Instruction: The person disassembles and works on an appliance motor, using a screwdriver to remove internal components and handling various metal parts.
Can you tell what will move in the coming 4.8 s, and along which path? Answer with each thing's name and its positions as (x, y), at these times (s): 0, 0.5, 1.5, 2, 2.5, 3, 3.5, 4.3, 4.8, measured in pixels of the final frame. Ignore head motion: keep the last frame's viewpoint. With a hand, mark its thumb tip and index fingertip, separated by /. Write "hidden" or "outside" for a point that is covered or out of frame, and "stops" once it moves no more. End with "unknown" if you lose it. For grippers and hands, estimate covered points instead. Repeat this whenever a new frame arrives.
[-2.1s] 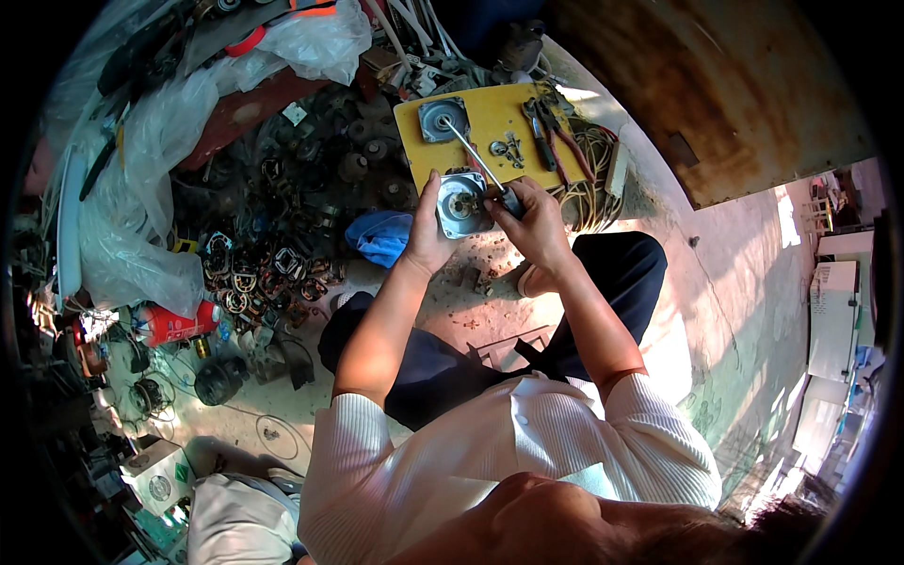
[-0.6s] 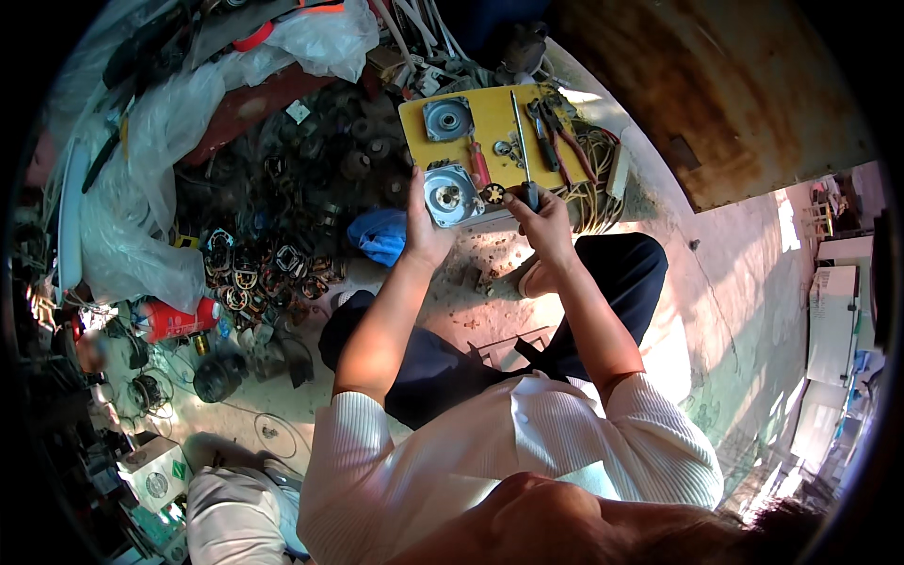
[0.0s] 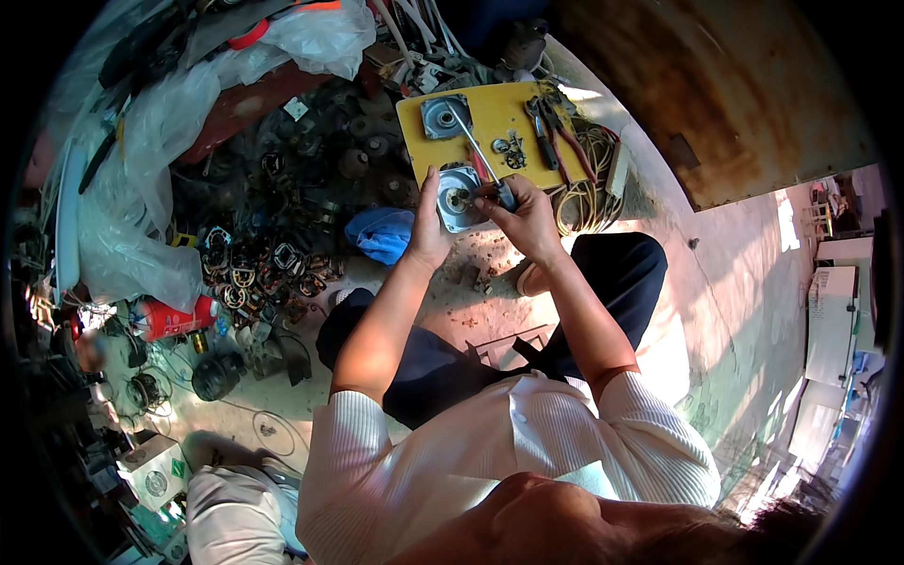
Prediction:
silver finned motor end cover: (458, 199) (462, 209) (464, 204) (464, 207) (461, 203) (452, 194) (427, 185) (421, 190) (431, 202)
long black-handled screwdriver: (487, 165) (466, 169) (486, 158) (486, 161) (496, 156) (540, 122) (493, 226) (482, 229) (496, 232)
left hand: (428, 168)/(472, 169) (448, 175)/(480, 177) (439, 171)/(476, 175) (442, 172)/(479, 178) (437, 172)/(475, 179) (419, 162)/(463, 162) (392, 164)/(426, 146) (388, 179)/(419, 159) (391, 176)/(445, 172)
right hand: (481, 203)/(485, 193) (469, 208)/(479, 190) (481, 197)/(487, 200) (479, 203)/(480, 199) (484, 195)/(489, 197) (526, 152)/(531, 147) (524, 253)/(506, 225) (509, 258)/(493, 228) (526, 259)/(502, 229)

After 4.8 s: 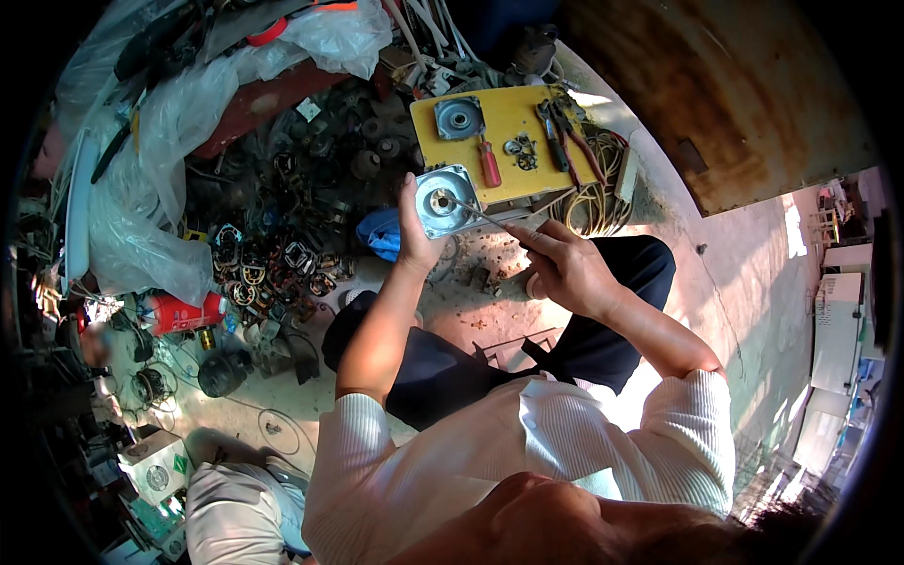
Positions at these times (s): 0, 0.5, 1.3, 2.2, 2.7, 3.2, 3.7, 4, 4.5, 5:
silver finned motor end cover: (444, 201) (459, 234) (450, 211) (441, 201) (450, 209) (452, 215) (452, 218) (448, 214) (446, 204) (448, 204)
long black-handled screwdriver: (507, 230) (527, 232) (528, 219) (514, 231) (528, 223) (529, 226) (525, 229) (523, 229) (527, 222) (519, 231)
left hand: (404, 175)/(457, 172) (433, 188)/(478, 203) (422, 173)/(469, 182) (400, 177)/(450, 170) (413, 175)/(467, 177) (418, 176)/(473, 184) (420, 177)/(475, 186) (419, 180)/(467, 181) (440, 197)/(457, 169) (442, 202)/(456, 171)
right hand: (536, 258)/(513, 227) (570, 258)/(539, 233) (574, 257)/(546, 211) (536, 255)/(525, 224) (566, 249)/(543, 215) (566, 247)/(542, 217) (566, 246)/(539, 222) (564, 244)/(538, 220) (558, 242)/(536, 217) (556, 255)/(532, 231)

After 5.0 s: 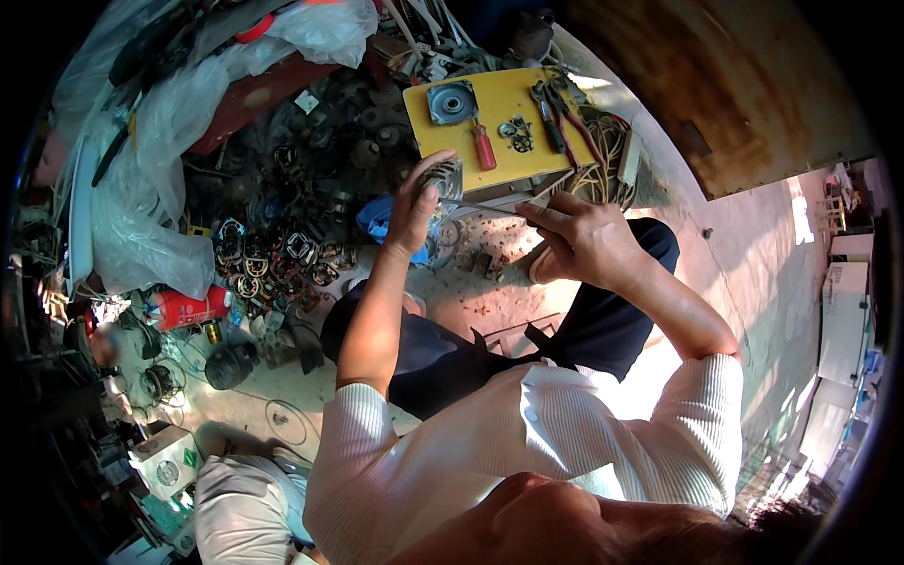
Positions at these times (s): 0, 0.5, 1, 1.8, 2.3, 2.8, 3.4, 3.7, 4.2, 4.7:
silver finned motor end cover: (441, 188) (435, 187) (435, 184) (435, 188) (466, 201) (455, 194) (457, 203) stops
long black-handled screwdriver: (513, 213) (501, 224) (507, 217) (508, 222) (542, 215) (525, 235) (526, 236) (524, 242) (525, 241) (521, 250)
left hand: (433, 186)/(449, 155) (418, 187)/(440, 154) (422, 187)/(439, 152) (420, 198)/(440, 152) (490, 238)/(471, 155) (453, 223)/(449, 147) (446, 222)/(453, 149) (442, 223)/(450, 149) (452, 232)/(453, 152) (456, 238)/(451, 156)
right hand: (552, 237)/(526, 212) (537, 251)/(514, 220) (544, 247)/(518, 215) (544, 244)/(520, 216) (564, 239)/(547, 211) (553, 262)/(536, 237) (554, 263)/(540, 235) (550, 270)/(535, 240) (551, 265)/(537, 239) (544, 271)/(531, 248)

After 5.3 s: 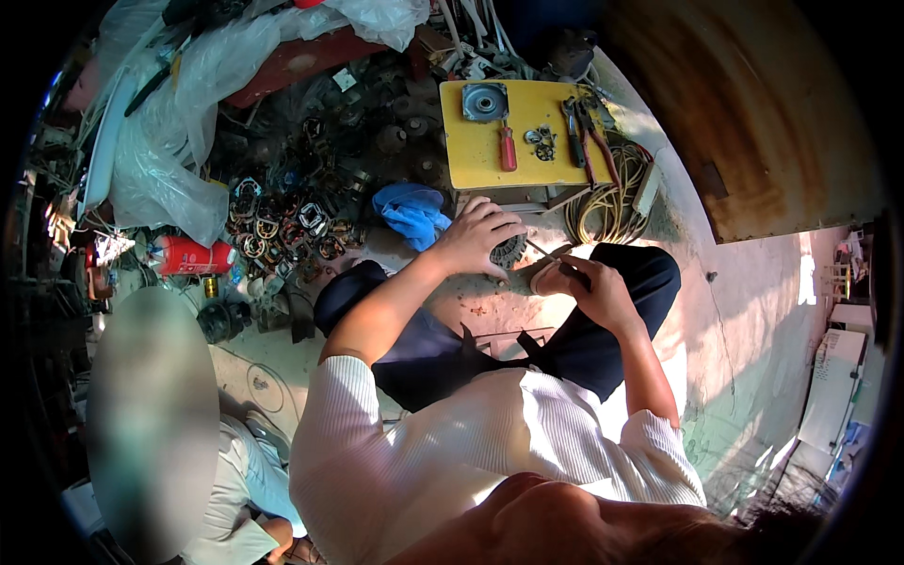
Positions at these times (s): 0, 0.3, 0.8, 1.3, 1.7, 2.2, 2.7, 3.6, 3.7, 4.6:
silver finned motor end cover: (504, 246) (448, 266) (442, 277) hidden hidden hidden hidden hidden hidden hidden
blue-grey motor end cover: (483, 102) (483, 102) (483, 102) (483, 102) (483, 102) (483, 102) (485, 105) (396, 119) (391, 120) (373, 121)
long black-handled screwdriver: (554, 260) (553, 268) (549, 285) (542, 288) (526, 273) (557, 67) (514, 80) (484, 100) (478, 101) (442, 141)
left hand: (504, 277)/(524, 230) (477, 263)/(458, 255) (427, 267)/(426, 276) (406, 259)/(408, 266) (366, 220)/(357, 221) (419, 132)/(414, 105) (457, 111)/(448, 100) (343, 112)/(406, 98) (338, 115)/(399, 103) (326, 113)/(367, 93)
right hand: (570, 283)/(566, 258) (569, 288)/(566, 267) (561, 300)/(558, 282) (556, 303)/(552, 285) (549, 285)/(547, 270) (551, 94)/(553, 95) (504, 110)/(518, 109) (509, 112)/(501, 102) (505, 117)/(496, 102) (462, 154)/(457, 149)

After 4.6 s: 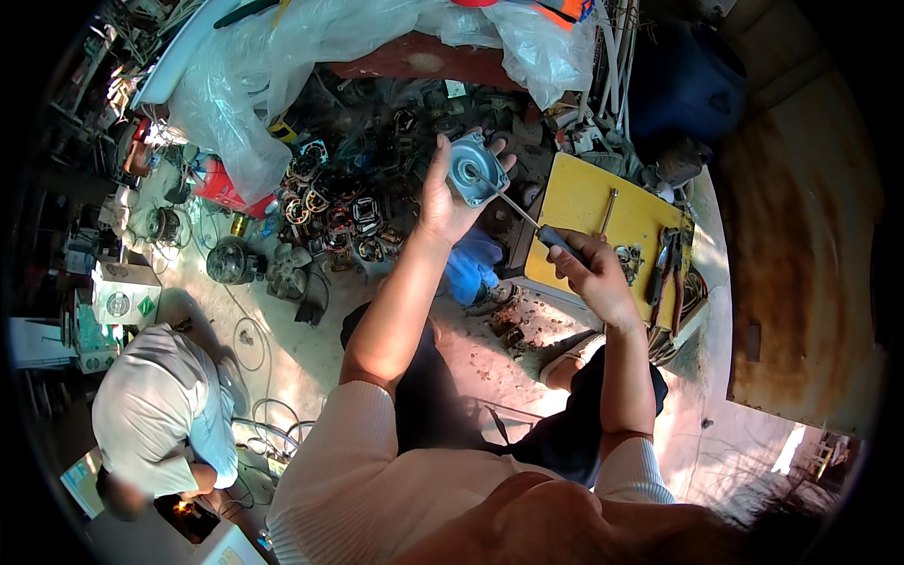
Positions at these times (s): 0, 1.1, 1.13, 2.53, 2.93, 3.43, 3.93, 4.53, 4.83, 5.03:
blue-grey motor end cover: (475, 169) (471, 179) (469, 180) (624, 249) (624, 249) (597, 227) (598, 231) (617, 257) (614, 247) (612, 244)
long black-handled screwdriver: (535, 225) (505, 242) (504, 242) (679, 290) (685, 297) (656, 287) (667, 281) (682, 301) (670, 295) (666, 290)
shiny round bearing cap: (470, 168) (470, 168) (470, 168) (634, 242) (640, 259) stops
left hand: (427, 136)/(479, 131) (444, 144)/(484, 142) (447, 146)/(484, 145) (613, 193)/(638, 232) (613, 195)/(635, 233) (578, 172)/(609, 200) (580, 176)/(609, 206) (605, 200)/(629, 239) (599, 189)/(626, 226) (596, 187)/(624, 223)
right hand: (550, 252)/(545, 238) (512, 266)/(505, 235) (512, 267)/(507, 234) (687, 318)/(692, 294) (691, 324)/(696, 300) (670, 313)/(671, 289) (680, 309)/(684, 286) (690, 325)/(694, 304) (681, 323)/(685, 300) (679, 321)/(681, 296)

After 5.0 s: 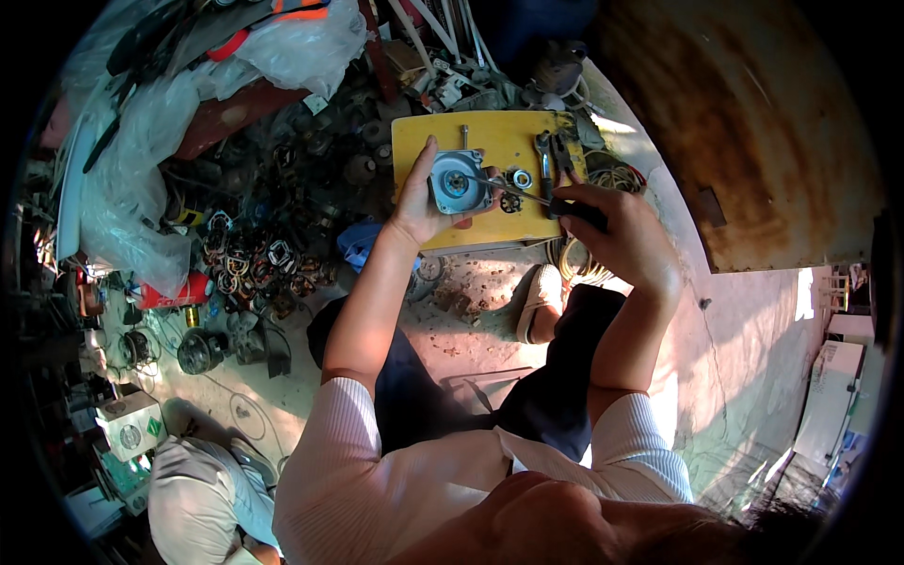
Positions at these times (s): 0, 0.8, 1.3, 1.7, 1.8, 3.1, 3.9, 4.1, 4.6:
blue-grey motor end cover: (458, 182) (450, 176) (443, 171) (441, 170) (442, 170) (423, 190) (415, 206) (415, 209) (448, 218)
long black-handled screwdriver: (541, 199) (530, 187) (531, 193) (529, 195) (529, 195) (478, 246) (476, 260) (475, 261) (531, 239)
left hand: (427, 135)/(483, 153) (409, 135)/(469, 147) (399, 135)/(458, 137) (395, 136)/(453, 134) (395, 137)/(452, 134) (373, 162)/(434, 154) (374, 167)/(438, 166) (375, 166)/(442, 171) (419, 166)/(476, 182)
right hand: (571, 224)/(563, 198) (556, 214)/(550, 184) (559, 211)/(555, 189) (556, 210)/(553, 192) (556, 210)/(553, 192) (485, 284)/(489, 254) (499, 294)/(492, 267) (492, 295)/(489, 267) (534, 275)/(541, 247)

